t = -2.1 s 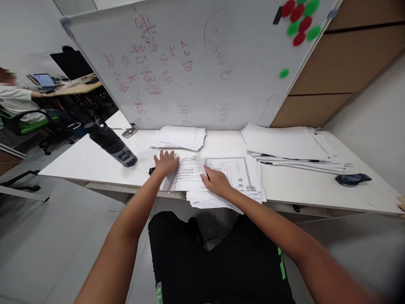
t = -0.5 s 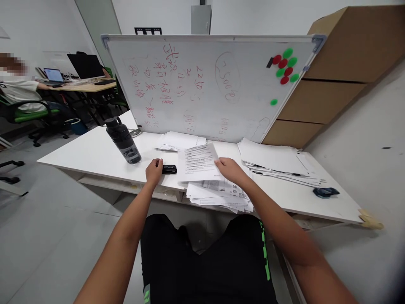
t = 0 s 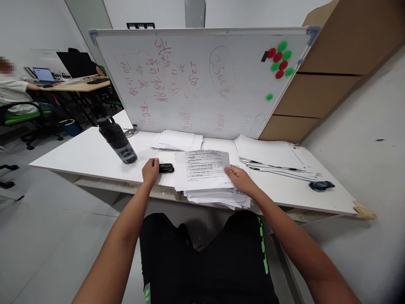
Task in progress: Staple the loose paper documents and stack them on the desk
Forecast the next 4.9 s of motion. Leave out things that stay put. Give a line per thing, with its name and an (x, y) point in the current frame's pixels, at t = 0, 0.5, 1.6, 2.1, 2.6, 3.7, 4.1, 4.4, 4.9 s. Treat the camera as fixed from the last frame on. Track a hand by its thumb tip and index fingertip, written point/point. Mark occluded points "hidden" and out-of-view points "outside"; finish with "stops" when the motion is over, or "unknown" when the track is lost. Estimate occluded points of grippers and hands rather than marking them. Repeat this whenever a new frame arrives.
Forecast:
document with dense printed text: (203, 170) (214, 174) stops
certificate copy with large black characters: hidden hidden (181, 139) (181, 139) (181, 139) (181, 139) (180, 138) (180, 136) (201, 141)
left hand: (157, 159)/(159, 161) (157, 159)/(159, 162) (157, 159)/(159, 161) (157, 159)/(159, 161) (157, 159)/(159, 161) (191, 145)/(190, 144) (187, 147)/(188, 148) (186, 140)/(186, 141) (193, 124)/(191, 125)
right hand: (226, 167)/(224, 174) (244, 172)/(251, 181) (254, 170)/(257, 174) (256, 172)/(256, 172) (253, 173)/(254, 170) (256, 170)/(256, 171) stops

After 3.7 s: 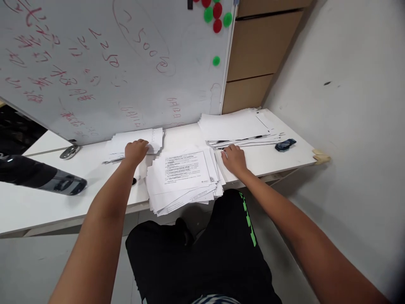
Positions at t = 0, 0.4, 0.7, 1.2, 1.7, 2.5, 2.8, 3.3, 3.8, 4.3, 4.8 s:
certificate copy with large black characters: (136, 141) (135, 142) (134, 140) (153, 141) (176, 163) (176, 186) (171, 178) (163, 177) (168, 167) (174, 170) (174, 173)
left hand: (148, 147)/(148, 145) (145, 150)/(148, 150) (141, 143)/(141, 143) (126, 126)/(126, 127) (120, 127)/(118, 119) (124, 171)/(119, 160) (112, 169)/(113, 157) (109, 159)/(107, 152) (153, 176)/(150, 166) (156, 178)/(156, 168) (157, 178)/(156, 173)
right hand: (223, 152)/(224, 152) (223, 152)/(224, 152) (223, 152)/(224, 152) (223, 153)/(224, 152) (199, 175)/(196, 161) (204, 188)/(207, 190) (194, 195)/(192, 186) (187, 202)/(183, 189) (195, 162)/(191, 158) (196, 168)/(197, 159) (196, 172)/(199, 168)

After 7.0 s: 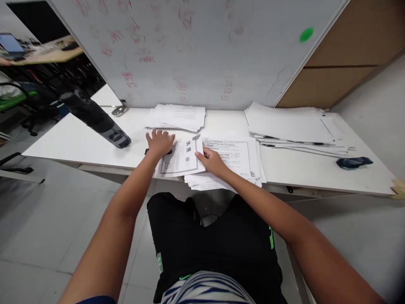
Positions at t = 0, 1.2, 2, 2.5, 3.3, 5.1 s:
certificate copy with large black characters: (180, 157) (188, 154) (218, 150) (218, 157) stops
printed form with dark stripe: (179, 116) (179, 116) (179, 116) (179, 116) (179, 116) (228, 120)
left hand: (174, 135)/(168, 135) (148, 143)/(151, 152) (147, 144)/(151, 152) (144, 143)/(147, 152) (200, 125)/(199, 120) (234, 70)/(220, 83)
right hand: (196, 152)/(196, 156) (204, 150)/(207, 152) (237, 153)/(240, 157) (265, 152)/(267, 156) (264, 151)/(265, 153) unknown

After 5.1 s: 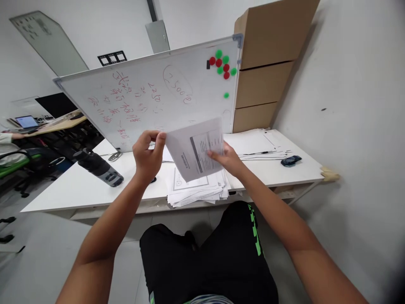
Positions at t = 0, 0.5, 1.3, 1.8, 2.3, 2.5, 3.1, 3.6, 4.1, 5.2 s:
black stapler: (153, 180) (153, 180) (153, 180) (153, 180) (153, 180) (153, 180) (146, 181) stops
printed form with dark stripe: (196, 149) (195, 158) (190, 162) (194, 166) (193, 170) (194, 173) (198, 170) (174, 171) (166, 177) (166, 179)
left hand: (162, 134)/(162, 137) (187, 165)/(191, 161) (185, 173)/(185, 170) (178, 176)/(178, 171) (175, 178)/(175, 171) (176, 179)/(178, 175) (152, 180)/(146, 173) (149, 181)/(146, 176) (150, 182)/(147, 177) (158, 164)/(154, 167)

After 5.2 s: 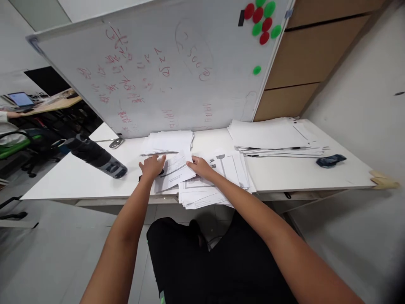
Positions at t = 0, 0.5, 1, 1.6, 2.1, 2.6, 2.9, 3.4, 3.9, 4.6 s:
printed form with dark stripe: (173, 171) (175, 171) (173, 172) (174, 172) (199, 158) (205, 171) stops
left hand: (164, 155)/(160, 157) (166, 158)/(160, 158) (165, 155)/(160, 159) (143, 167)/(150, 172) (143, 168)/(149, 173) (143, 168)/(149, 173) (141, 169)/(147, 172) (180, 154)/(180, 147) (189, 150)/(187, 144) (187, 135)/(186, 137)

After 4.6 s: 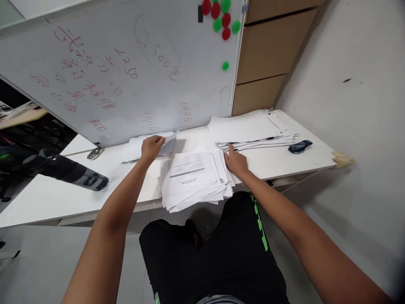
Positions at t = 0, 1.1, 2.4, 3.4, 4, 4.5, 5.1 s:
certificate copy with round seal: (156, 144) (182, 153) (173, 155) (178, 170) (171, 172) (167, 174) (163, 181)
left hand: (165, 139)/(164, 141) (176, 164)/(177, 158) (172, 172)/(171, 167) (133, 183)/(128, 178) (134, 184)/(130, 178) stops
right hand: (225, 153)/(229, 145) (202, 158)/(200, 158) (202, 172)/(204, 163) (195, 170)/(196, 172) (183, 167)/(185, 167) (181, 169)/(183, 170) (177, 173)/(176, 175)

